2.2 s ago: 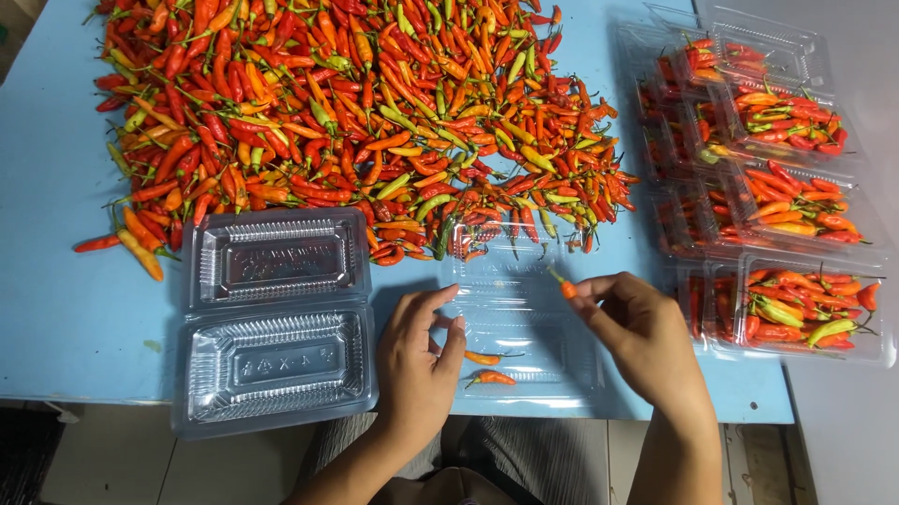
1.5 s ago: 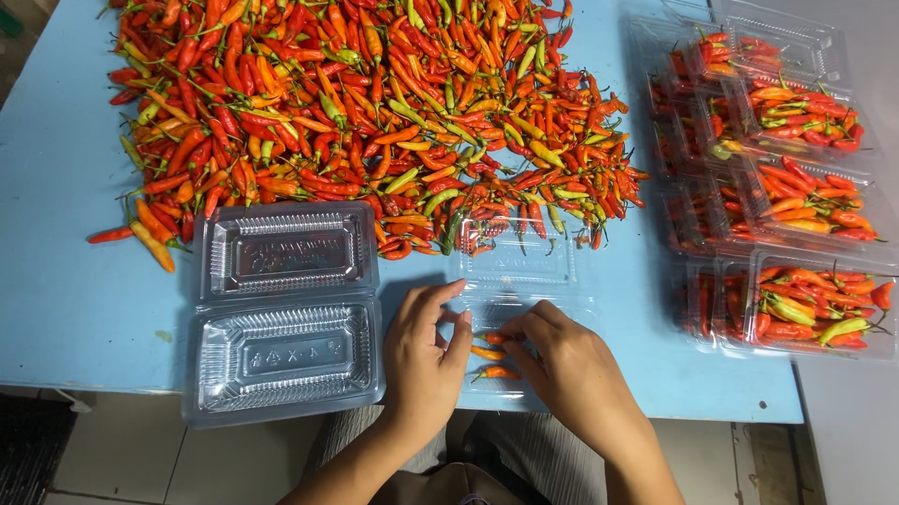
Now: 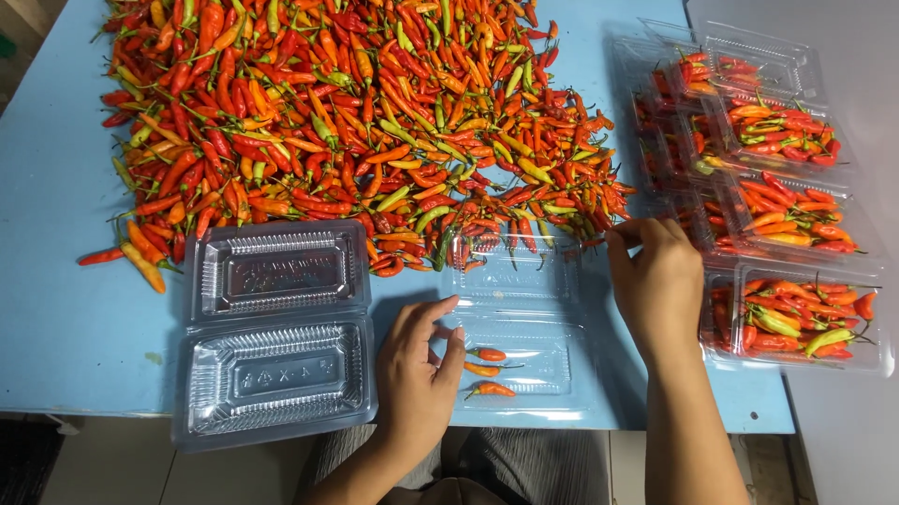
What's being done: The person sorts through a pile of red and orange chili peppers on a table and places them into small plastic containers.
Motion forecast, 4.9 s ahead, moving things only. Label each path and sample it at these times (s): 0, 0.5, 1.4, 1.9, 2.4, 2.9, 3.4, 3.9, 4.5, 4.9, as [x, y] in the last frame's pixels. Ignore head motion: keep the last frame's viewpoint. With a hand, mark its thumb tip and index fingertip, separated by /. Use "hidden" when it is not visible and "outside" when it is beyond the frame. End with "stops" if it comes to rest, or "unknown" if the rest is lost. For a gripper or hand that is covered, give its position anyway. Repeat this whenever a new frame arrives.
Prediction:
small thin red chili: [607, 233] [494, 336] [480, 338] [480, 338] [480, 338] hidden hidden hidden hidden hidden
slender red chili: hidden hidden hidden hidden hidden hidden hidden [518, 196] [537, 172] [524, 286]
right hand: [615, 236]/[618, 238] [521, 331]/[518, 330] [610, 261]/[614, 262] [610, 250]/[612, 256] [644, 245]/[650, 250] [525, 332]/[524, 334] [518, 335]/[518, 326] [532, 214]/[533, 199] [557, 151]/[572, 155] [549, 270]/[562, 273]

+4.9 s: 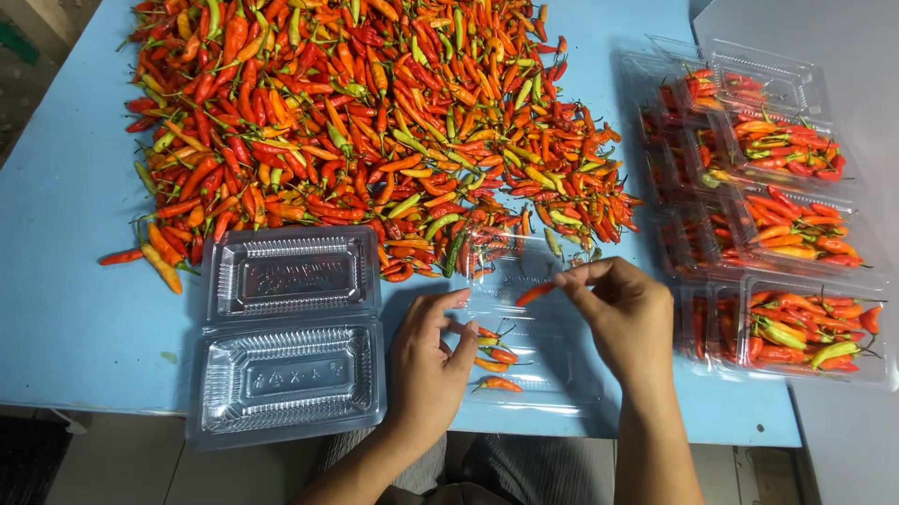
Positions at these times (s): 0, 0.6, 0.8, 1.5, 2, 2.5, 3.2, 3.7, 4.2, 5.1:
slender red chili: [534, 293] [548, 317] [552, 322] [531, 336] stops
right hand: [559, 278]/[571, 282] [576, 330]/[585, 339] [579, 343]/[586, 348] [561, 342]/[568, 347] [564, 342]/[567, 335] [559, 336]/[567, 332] [528, 232]/[522, 221] [520, 227]/[512, 214] [526, 201]/[548, 201] [540, 334]/[546, 329]

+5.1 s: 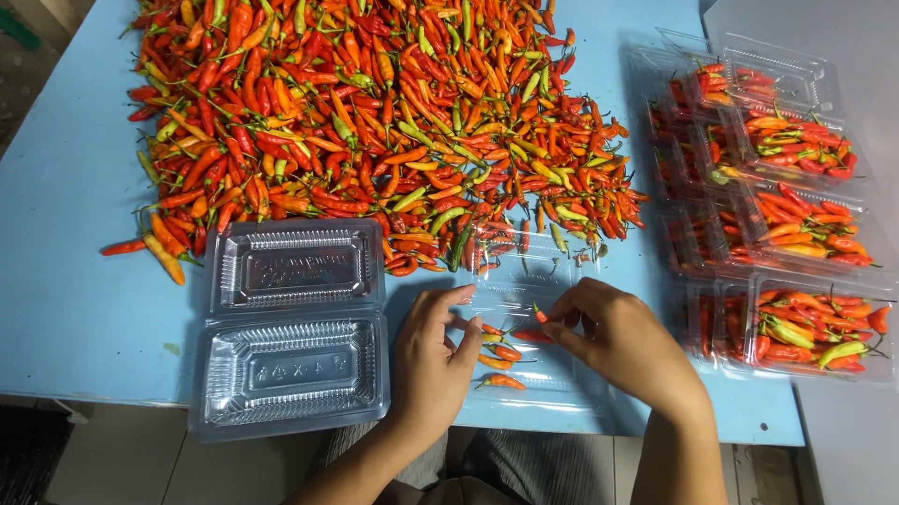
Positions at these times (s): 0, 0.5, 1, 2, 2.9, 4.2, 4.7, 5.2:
small red chili with green stem: [541, 317] [524, 329] stops
slender orange-red chili: hidden hidden hidden [526, 227] [557, 235] [499, 328] stops
right hand: [547, 330]/[553, 325] [536, 335]/[542, 329] [533, 338]/[534, 334] [519, 222]/[550, 228] [564, 216]/[574, 227] [499, 254]/[485, 236] [463, 248]/[438, 209] [463, 222]/[425, 187]

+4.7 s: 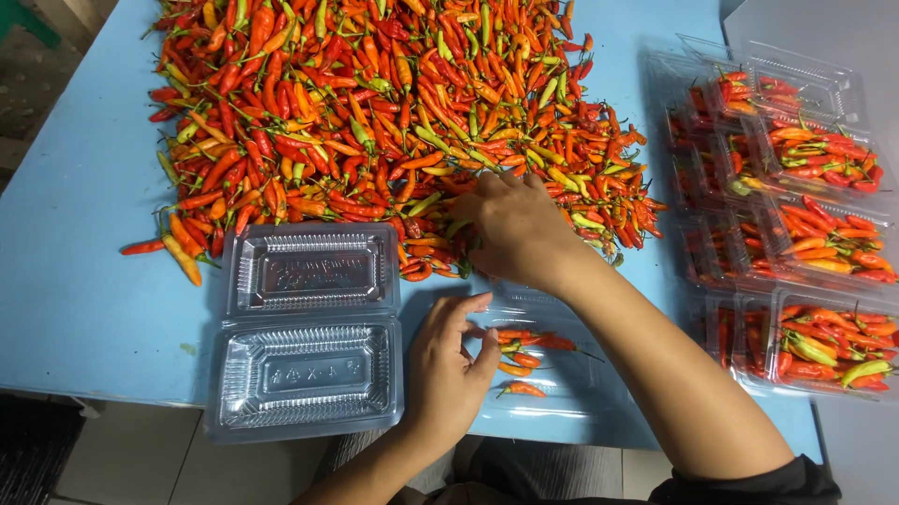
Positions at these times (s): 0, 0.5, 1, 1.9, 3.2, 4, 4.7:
curved light green chili: [457, 224] [455, 221] [471, 177] [534, 268] stops
yellow-green chili: hidden hidden hidden hidden [425, 203] [474, 192] hidden
right hand: [478, 254]/[454, 215] [478, 228]/[441, 193] [484, 187]/[481, 162] [546, 239]/[535, 226] [434, 220]/[421, 160] [483, 205]/[476, 186] [554, 258]/[547, 249]

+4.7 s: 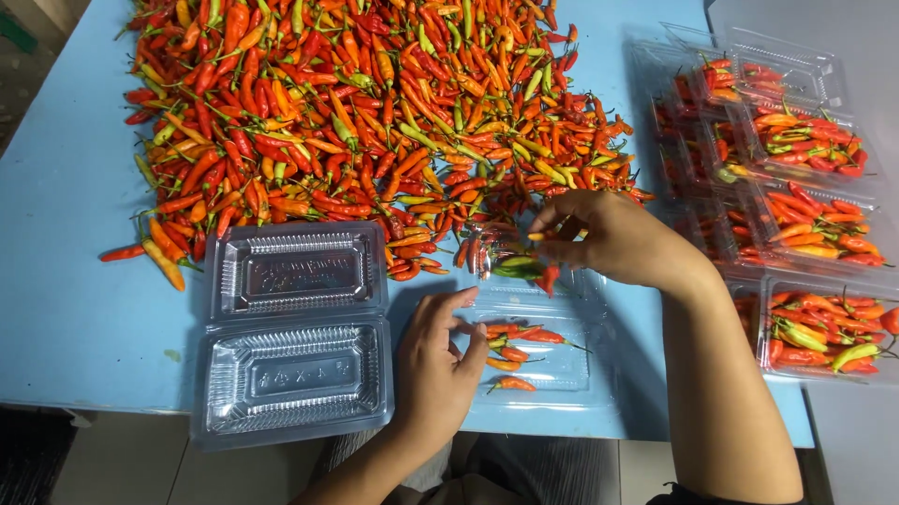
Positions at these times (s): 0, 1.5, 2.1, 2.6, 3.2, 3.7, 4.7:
dark green chili: [515, 272] [515, 272] [515, 272] [515, 272] [515, 272] [515, 272] [571, 327]
small orange chili: [539, 236] [570, 263] [570, 263] [567, 243] [551, 366] stops
right hand: [540, 251]/[534, 241] [598, 382]/[588, 378] [609, 312]/[610, 305] [575, 264]/[586, 261] [580, 380]/[567, 361] [576, 303]/[575, 291] [628, 342]/[622, 334]

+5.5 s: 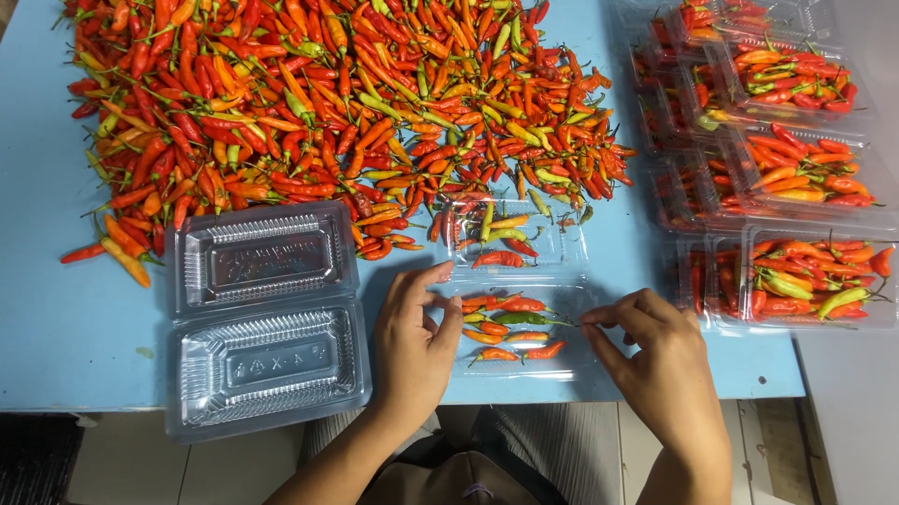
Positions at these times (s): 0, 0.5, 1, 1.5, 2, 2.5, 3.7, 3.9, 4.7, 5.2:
dark green chili: [521, 318] [515, 322] [514, 323] [562, 315] [523, 327] [522, 328] [536, 325] stops
curved light green chili: [507, 234] [507, 234] [507, 234] [507, 234] [507, 234] [507, 234] [503, 235] [513, 242] [552, 303] [561, 315]
right hand: [588, 330]/[584, 324] [605, 331]/[605, 317] [546, 335]/[544, 322] [586, 341]/[580, 324] [568, 341]/[557, 326] [534, 334]/[529, 313] [523, 249]/[525, 229] [532, 251]/[538, 242] [587, 317]/[583, 307] [536, 307]/[549, 303]

